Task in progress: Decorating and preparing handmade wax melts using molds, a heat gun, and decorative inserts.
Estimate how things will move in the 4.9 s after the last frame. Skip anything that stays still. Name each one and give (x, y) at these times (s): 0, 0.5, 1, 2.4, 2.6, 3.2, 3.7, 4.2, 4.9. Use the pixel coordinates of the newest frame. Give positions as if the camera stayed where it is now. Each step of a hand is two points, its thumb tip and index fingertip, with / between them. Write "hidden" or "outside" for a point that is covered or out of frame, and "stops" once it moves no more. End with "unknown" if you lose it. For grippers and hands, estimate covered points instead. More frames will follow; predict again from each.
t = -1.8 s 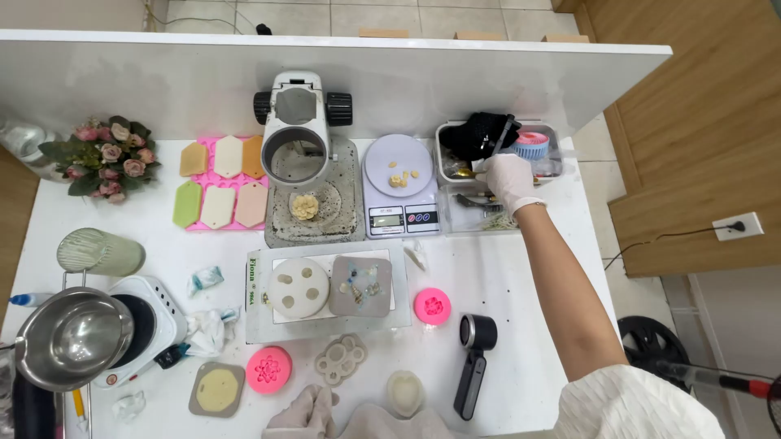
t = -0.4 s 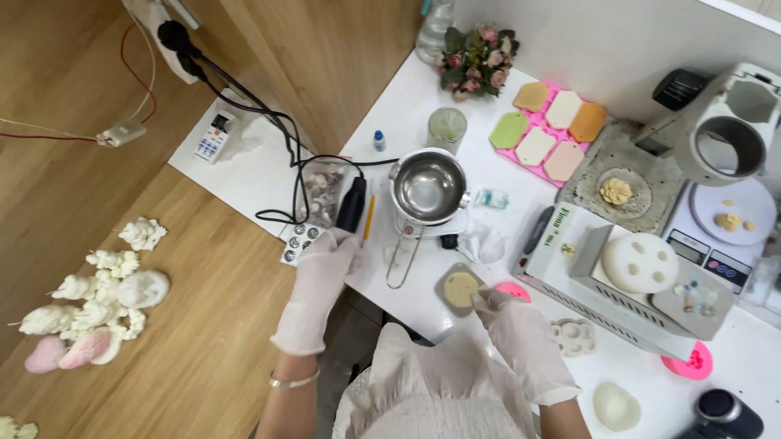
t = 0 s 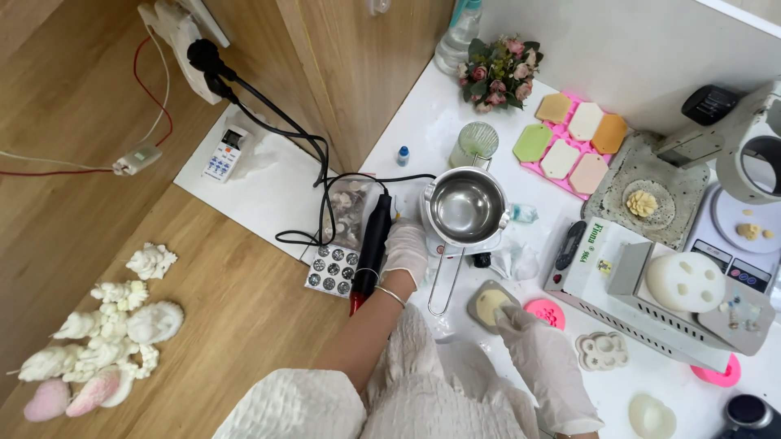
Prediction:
black heat gun with red nozzle: (372, 250) (372, 250) (348, 234) (512, 179) (516, 186) (526, 199) (520, 199) (527, 201) (514, 201)
yellow-handled spatula tool: (397, 217) (323, 232) (276, 234) (344, 180) (359, 181) (368, 186) stops
left hand: (411, 238)/(410, 238) (331, 236)/(326, 237) (275, 244)/(273, 237) (349, 186)/(357, 190) (365, 196)/(369, 189) (375, 192)/(365, 191) (376, 198)/(369, 199) (379, 195)/(368, 206) (377, 202)/(363, 210)
right hand: (500, 318)/(507, 311) (479, 289)/(487, 278) (327, 238)/(376, 203) (462, 169)/(523, 151) (462, 180)/(533, 176) (465, 190)/(539, 185) (456, 190)/(512, 172) (455, 189)/(523, 178) (436, 190)/(507, 195)

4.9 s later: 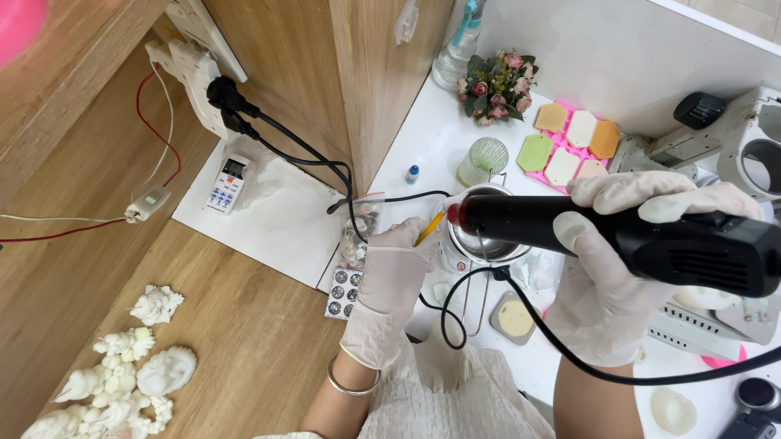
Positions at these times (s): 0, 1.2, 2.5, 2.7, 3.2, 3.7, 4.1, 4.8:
black heat gun with red nozzle: (616, 234) (619, 227) (630, 222) (630, 218) (642, 212) (637, 215) (638, 214) (625, 225)
left hand: (442, 238)/(426, 246) (440, 237)/(433, 237) (435, 250)/(439, 225) (429, 251)/(439, 224) (427, 249)/(437, 225) (448, 230)/(432, 236) (450, 232)/(433, 232) (449, 233)/(429, 242)
right hand: (550, 229)/(640, 232) (572, 225)/(656, 223) (590, 224)/(689, 215) (591, 221)/(702, 205) (593, 211)/(708, 191) (507, 240)/(550, 235) (595, 218)/(689, 205) (604, 231)/(703, 217)

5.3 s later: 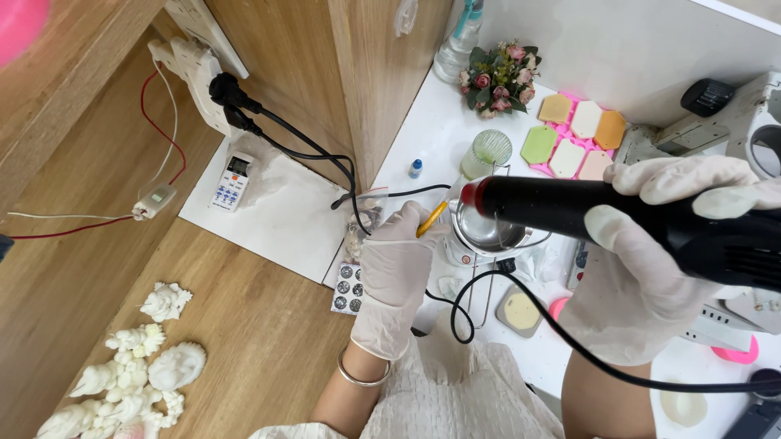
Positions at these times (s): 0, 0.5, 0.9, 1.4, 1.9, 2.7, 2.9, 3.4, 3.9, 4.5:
black heat gun with red nozzle: (635, 218) (655, 216) hidden (421, 247) (395, 269) (512, 224) stops
yellow-handled spatula tool: (432, 219) (434, 221) (394, 227) (323, 224) (393, 234) (503, 231) (513, 232) (517, 243) (518, 270) (514, 248)
crumpled white tissue: hidden hidden hidden (555, 259) (555, 259) (633, 227) (565, 211) (534, 223) (569, 226) (541, 210)
left hand: (444, 226)/(422, 225) (436, 228)/(423, 223) (403, 230)/(388, 225) (345, 233)/(330, 221) (389, 263)/(395, 241) (504, 243)/(499, 240) (512, 243)/(506, 242) (522, 255)/(522, 245) (511, 283)/(506, 271) (509, 267)/(508, 255)
right hand: (597, 229)/(719, 200) (563, 235)/(668, 204) (591, 184)/(691, 111) (383, 190)/(414, 177) (382, 220)/(390, 227) (609, 232)/(612, 238) (555, 221)/(567, 210) (538, 225)/(563, 210) (575, 224)/(599, 207) (527, 217)/(537, 206)

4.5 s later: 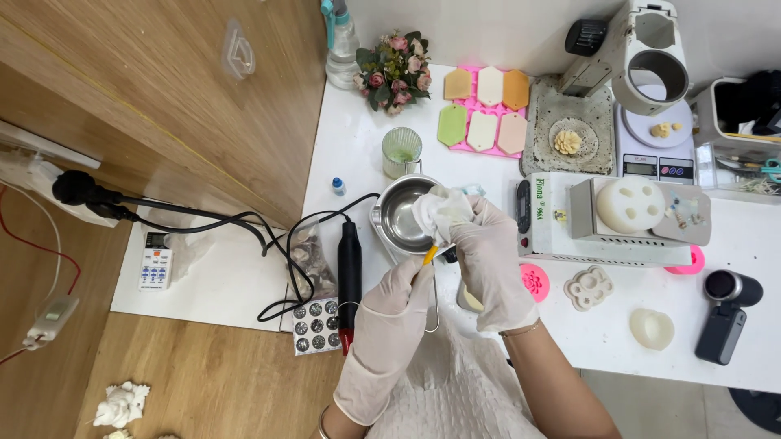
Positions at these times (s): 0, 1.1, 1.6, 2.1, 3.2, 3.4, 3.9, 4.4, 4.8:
yellow-handled spatula tool: (428, 257) (420, 270) (432, 263) (440, 249) (442, 261) (440, 261) (427, 259) (439, 253) (391, 232)
crumpled white tissue: (441, 213) (452, 226) (461, 222) (462, 210) (443, 225) (440, 228) (506, 200) (449, 208) (507, 214)
left hand: (428, 278)/(425, 265) (436, 272)/(424, 260) (443, 276)/(435, 257) (443, 268)/(430, 252) (443, 273)/(446, 265) (439, 278)/(442, 264) (427, 278)/(429, 268) (435, 267)/(433, 266) (375, 221)/(389, 206)
right hand: (436, 219)/(444, 204) (445, 235)/(446, 229) (471, 212)/(460, 232) (466, 218)/(462, 199) (455, 228)/(451, 225) (460, 227)/(460, 228) (507, 191)/(502, 195) (468, 198)/(468, 207) (503, 216)/(506, 220)

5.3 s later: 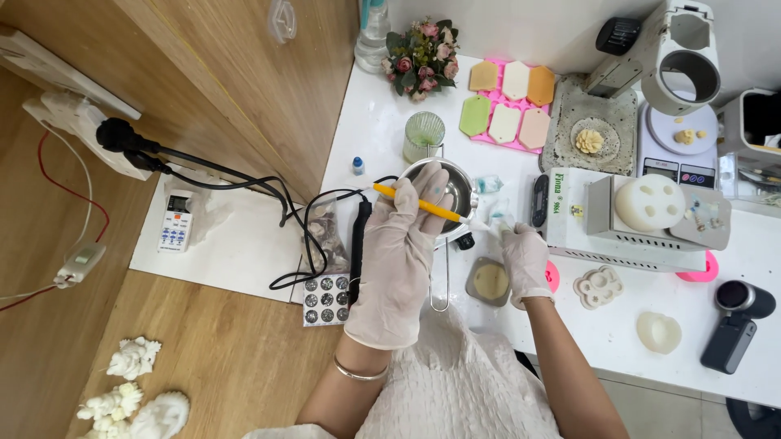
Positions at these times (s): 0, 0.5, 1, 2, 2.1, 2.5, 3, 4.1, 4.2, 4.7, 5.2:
yellow-handled spatula tool: (417, 202) (456, 207) (572, 222) outside outside (751, 140) (773, 147) stops
crumpled white tissue: (504, 229) (500, 229) (500, 229) (500, 229) (500, 229) (500, 229) (500, 229) (500, 229) (500, 229) (501, 242) (465, 194)
left hand: (400, 189)/(420, 171) (461, 201)/(468, 184) (626, 220)/(620, 182) outside (733, 277)/(729, 262) (616, 315)/(606, 303) (635, 315)/(624, 308) (442, 265)/(449, 267) (449, 255)/(455, 265) (446, 252)/(454, 273) (451, 259)/(457, 275)
right hand: (503, 230)/(508, 229) (557, 208)/(525, 207) (644, 274)/(638, 255) outside outside outside outside (514, 322)/(519, 291) (509, 318)/(514, 291) (496, 250)/(498, 230) (473, 199)/(468, 187)

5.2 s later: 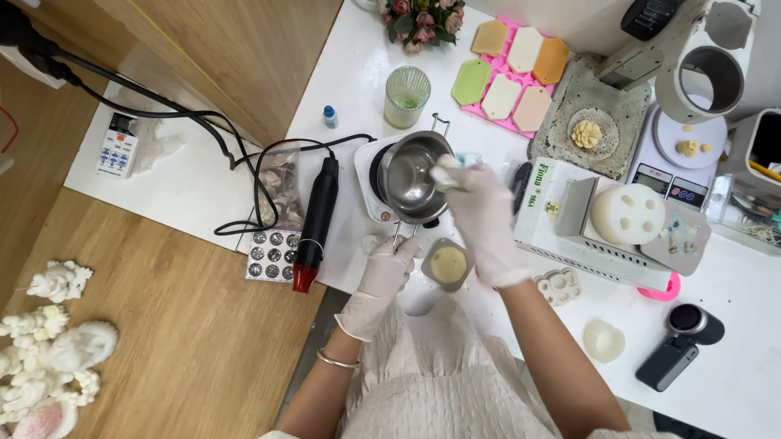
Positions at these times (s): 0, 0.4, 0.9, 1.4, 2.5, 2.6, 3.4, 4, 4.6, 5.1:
black heat gun with red nozzle: (317, 222) (317, 222) (317, 222) (317, 222) (317, 222) (317, 222) (317, 222) (321, 225) (180, 312) (167, 270)
crumpled white tissue: (444, 173) (395, 181) (407, 172) (393, 180) hidden hidden (516, 164) (488, 170) stops
left hand: (415, 241)/(418, 258) (407, 241)/(408, 262) (405, 238)/(406, 264) (412, 240)/(409, 266) (402, 239)/(403, 262) (404, 240)/(404, 264) (406, 229)/(408, 254) (336, 231)/(298, 227) (201, 316)/(180, 309) (189, 279)/(151, 281)
right hand: (449, 183)/(446, 169) (401, 197)/(392, 194) (414, 192)/(413, 185) (401, 187)/(399, 177) (410, 199)/(408, 198) (408, 206)/(411, 205) (515, 172)/(513, 172) (495, 229)/(492, 218) (455, 278)/(453, 270) (378, 265)/(375, 241)

